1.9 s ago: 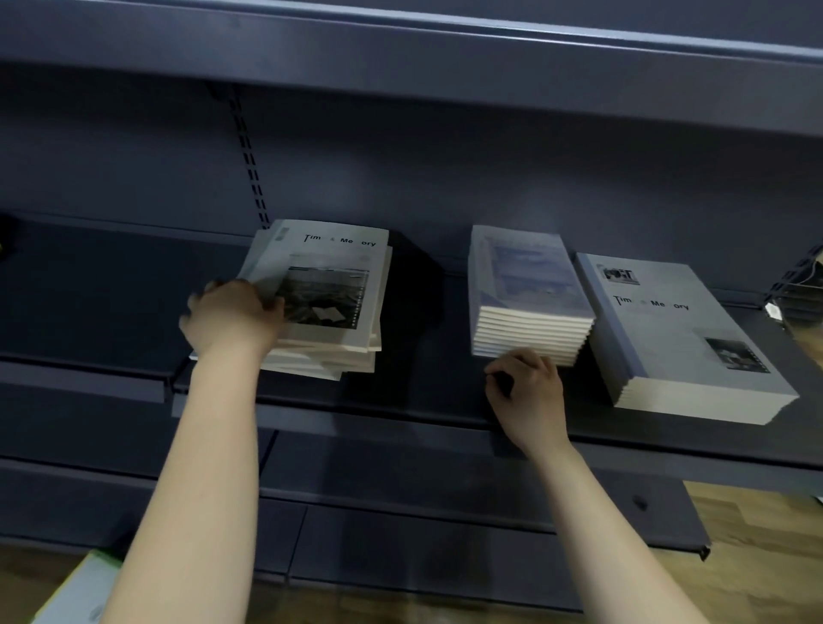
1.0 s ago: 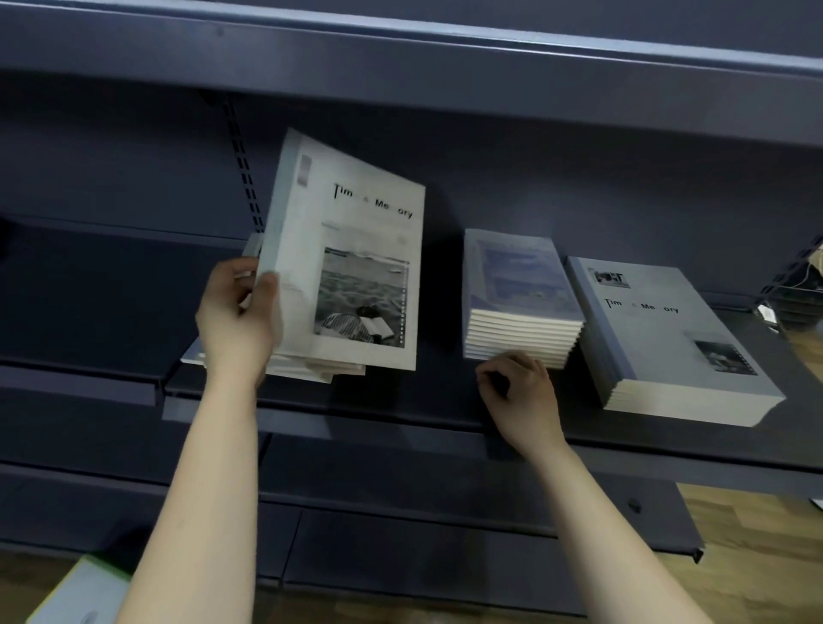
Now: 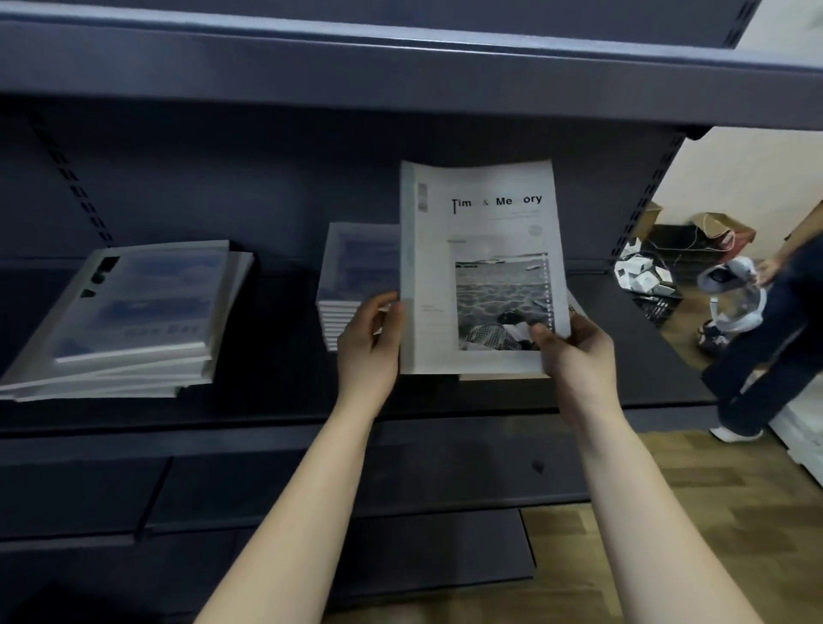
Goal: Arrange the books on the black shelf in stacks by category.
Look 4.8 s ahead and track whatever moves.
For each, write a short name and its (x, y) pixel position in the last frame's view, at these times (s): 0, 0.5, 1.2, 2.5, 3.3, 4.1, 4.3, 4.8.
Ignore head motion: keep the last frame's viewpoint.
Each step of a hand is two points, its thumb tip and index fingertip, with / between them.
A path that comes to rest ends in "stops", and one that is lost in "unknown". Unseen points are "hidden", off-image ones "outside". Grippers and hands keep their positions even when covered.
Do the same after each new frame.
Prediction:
white Time & Memory book with beach photo: (484, 270) (526, 311) (525, 313) (511, 290) stops
small blue Fine Day book: (148, 302) (148, 302) (148, 302) (148, 302) (148, 302) (148, 302) (154, 301) (202, 277)
left hand: (396, 304)/(403, 296) (431, 356)/(442, 354) (427, 364)/(429, 359) (428, 363)/(430, 358) (356, 342)/(363, 330) (148, 317)/(108, 312) (158, 314)/(92, 312) (134, 275)/(137, 272)
right hand: (534, 327)/(534, 316) (579, 342)/(584, 349) (544, 382)/(560, 340) (530, 347)/(548, 312) (460, 340)/(452, 334) (341, 373)/(334, 371) stops

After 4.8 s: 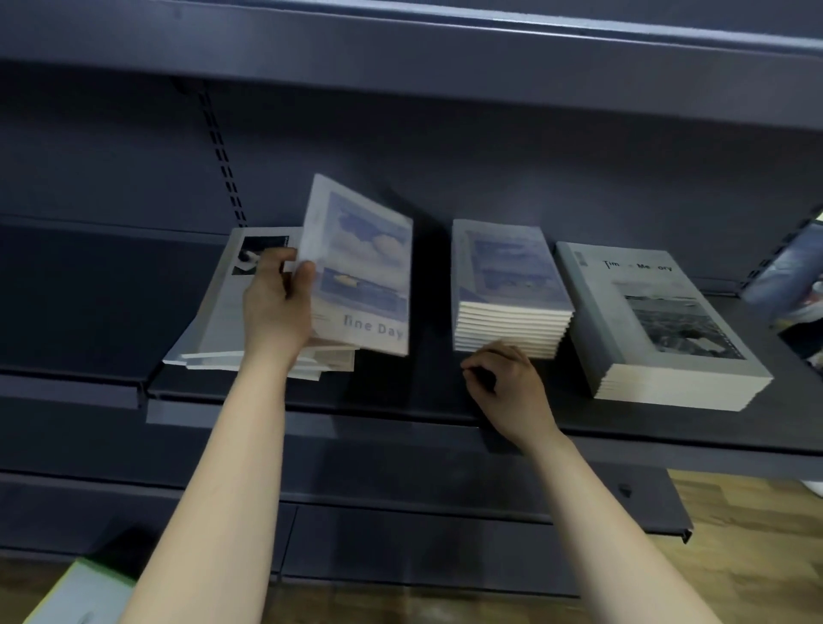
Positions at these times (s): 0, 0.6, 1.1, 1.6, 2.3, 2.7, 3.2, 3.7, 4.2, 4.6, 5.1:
small blue Fine Day book: (356, 268) (506, 265) (525, 298) (517, 279) (508, 260) stops
Time & Memory book with beige spine and two photos: (257, 291) (257, 291) (257, 291) (257, 291) (257, 291) (257, 291) (257, 291) (257, 291) (290, 279) (348, 216) (522, 235)
left hand: (304, 261)/(303, 259) (456, 278)/(449, 270) (428, 343)/(427, 328) (439, 348)/(431, 328) (438, 344)/(431, 325) (438, 345)/(430, 328) (380, 304)/(376, 291) (274, 303)/(219, 295) (215, 278)/(202, 285) (260, 255)/(261, 249) (439, 273)/(440, 261)
right hand: (470, 376)/(465, 371) (549, 328)/(554, 305) (560, 333)/(584, 307) (528, 331)/(555, 299) (517, 309)/(538, 283) (518, 314)/(530, 287) (520, 366)/(516, 354) (468, 382)/(466, 376) (468, 383)/(467, 375) (484, 367)/(473, 365) (611, 327)/(605, 309)

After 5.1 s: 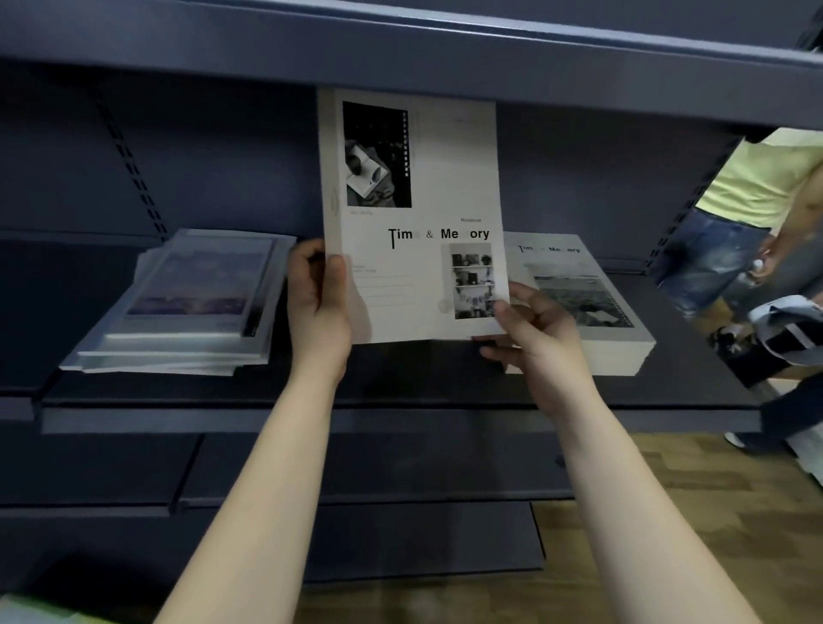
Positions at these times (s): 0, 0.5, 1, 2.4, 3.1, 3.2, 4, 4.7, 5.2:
Time & Memory book with beige spine and two photos: (414, 219) (540, 265) (563, 309) (568, 289) (561, 283) stops
small book with purple-pink lantern cover: (195, 286) (195, 286) (195, 286) (195, 286) (195, 286) (195, 286) (195, 286) (199, 285) (236, 248)
left hand: (334, 258)/(334, 247) (454, 293)/(464, 296) (463, 351)/(468, 348) (458, 354)/(464, 352) (459, 354)/(466, 352) (457, 352)/(466, 348) (293, 324)/(301, 314) (213, 307)/(143, 302) (181, 264)/(178, 260)
right hand: (498, 302)/(496, 286) (614, 317)/(617, 308) (636, 332)/(631, 343) (589, 347)/(605, 316) (582, 338)/(598, 313) (583, 339)/(595, 319) (447, 334)/(437, 329) (396, 360)/(392, 356) (399, 358)/(391, 353)

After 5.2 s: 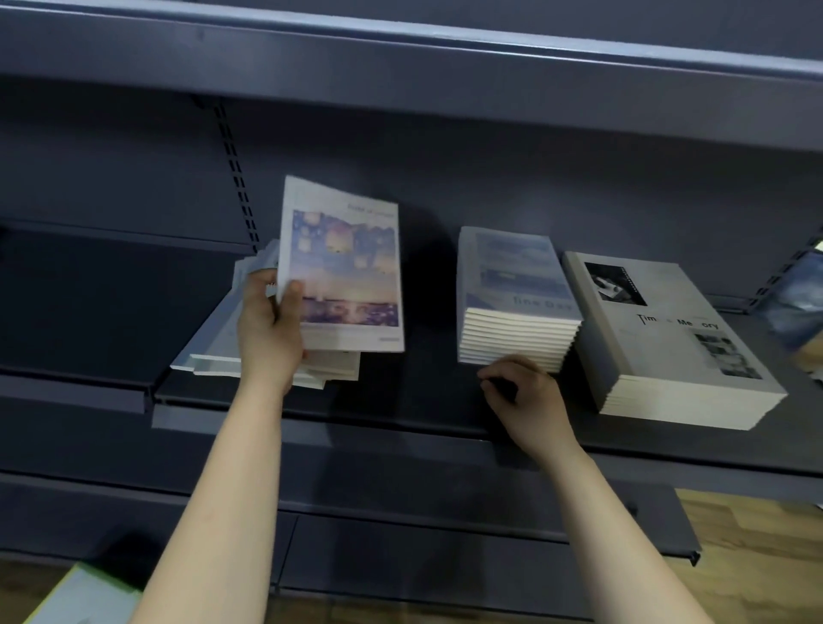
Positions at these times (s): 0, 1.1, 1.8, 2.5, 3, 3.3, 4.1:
small book with purple-pink lantern cover: (341, 266) (534, 301) (520, 276) (516, 268) stops
Time & Memory book with blue spine and two small photos: (257, 315) (257, 315) (257, 315) (257, 315) (257, 315) (257, 315) (308, 300)
left hand: (293, 280)/(289, 276) (451, 355)/(448, 351) (447, 360)/(447, 355) (448, 360)/(447, 355) (416, 337)/(419, 325) (321, 327)/(316, 322) (245, 297)/(228, 310)
right hand: (486, 387)/(479, 381) (541, 353)/(570, 307) (529, 320)/(550, 296) (531, 312)/(542, 286) (528, 359)/(519, 347) (477, 381)/(469, 372) (461, 382)/(457, 375)

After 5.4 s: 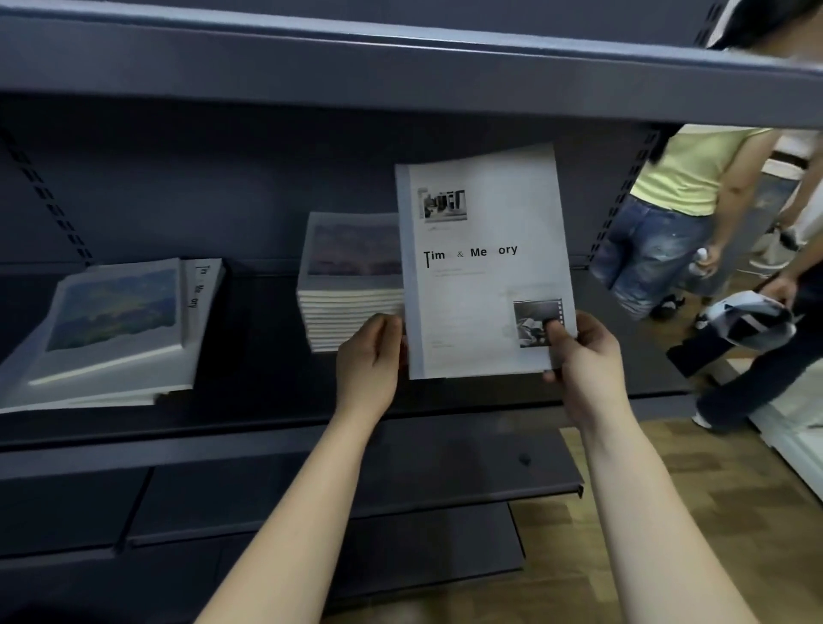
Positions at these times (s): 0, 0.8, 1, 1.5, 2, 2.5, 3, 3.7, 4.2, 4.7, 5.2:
Time & Memory book with blue spine and two small photos: (486, 264) (515, 304) (509, 301) (495, 286) (496, 281) stops
small book with blue-yellow lantern cover: (113, 315) (113, 315) (113, 315) (113, 315) (113, 315) (113, 315) (113, 315) (113, 315) (116, 316) (116, 281) (293, 276)
left hand: (394, 320)/(407, 338) (429, 349)/(427, 353) (428, 351)/(427, 354) (427, 351)/(426, 353) (428, 351)/(426, 355) (403, 360)/(407, 366) (306, 354)/(310, 360) (117, 345)/(106, 345) (136, 341)/(38, 340) (74, 314)/(57, 314) (233, 310)/(227, 299)
right hand: (551, 324)/(546, 315) (551, 346)/(571, 319) (541, 370)/(556, 326) (530, 339)/(543, 310) (527, 336)/(542, 306) (524, 329)/(524, 330) (397, 345)/(389, 341) (290, 379)/(286, 378) (296, 383)/(292, 378) (292, 382)/(288, 377) (342, 317)/(345, 302)

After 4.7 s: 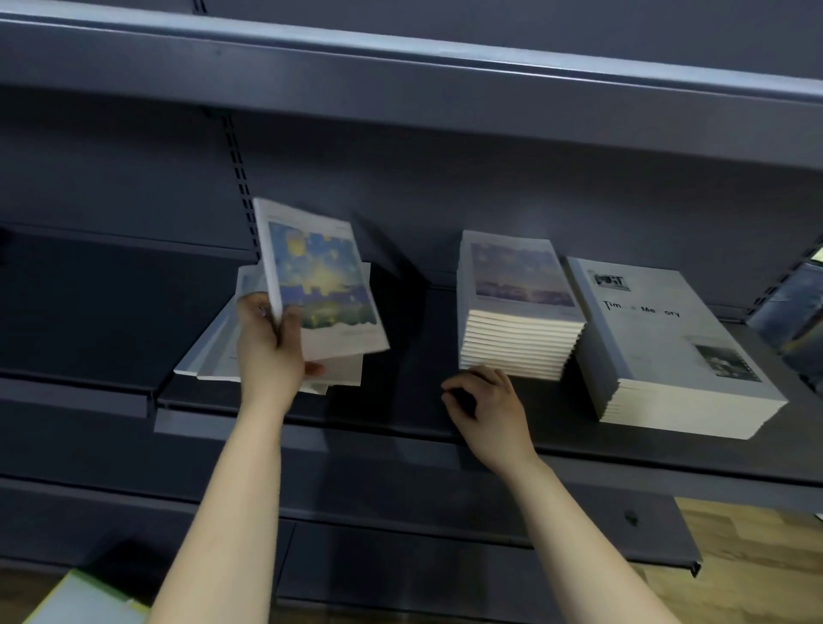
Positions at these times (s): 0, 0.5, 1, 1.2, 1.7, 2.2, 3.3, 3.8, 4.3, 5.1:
small book with blue-yellow lantern cover: (319, 279) (478, 296) (544, 306) (543, 303) (530, 278) (528, 268) (517, 270) stops
white Time & Memory book with vertical title: (285, 327) (285, 327) (285, 327) (285, 327) (285, 327) (285, 327) (285, 327) (285, 327) (324, 281) (533, 264)
left hand: (290, 305)/(277, 303) (426, 323)/(421, 311) (448, 356)/(449, 351) (446, 359)/(446, 354) (447, 358)/(446, 355) (444, 358)/(447, 357) (330, 339)/(326, 332) (275, 334)/(240, 329) (262, 280)/(257, 275) (460, 304)/(454, 290)
right hand: (447, 397)/(443, 391) (523, 345)/(523, 329) (559, 352)/(584, 312) (555, 353)/(581, 313) (534, 326)/(559, 302) (529, 315)/(554, 291) (474, 397)/(473, 383) (462, 389)/(459, 380) (456, 381)/(455, 369) (590, 347)/(600, 325)

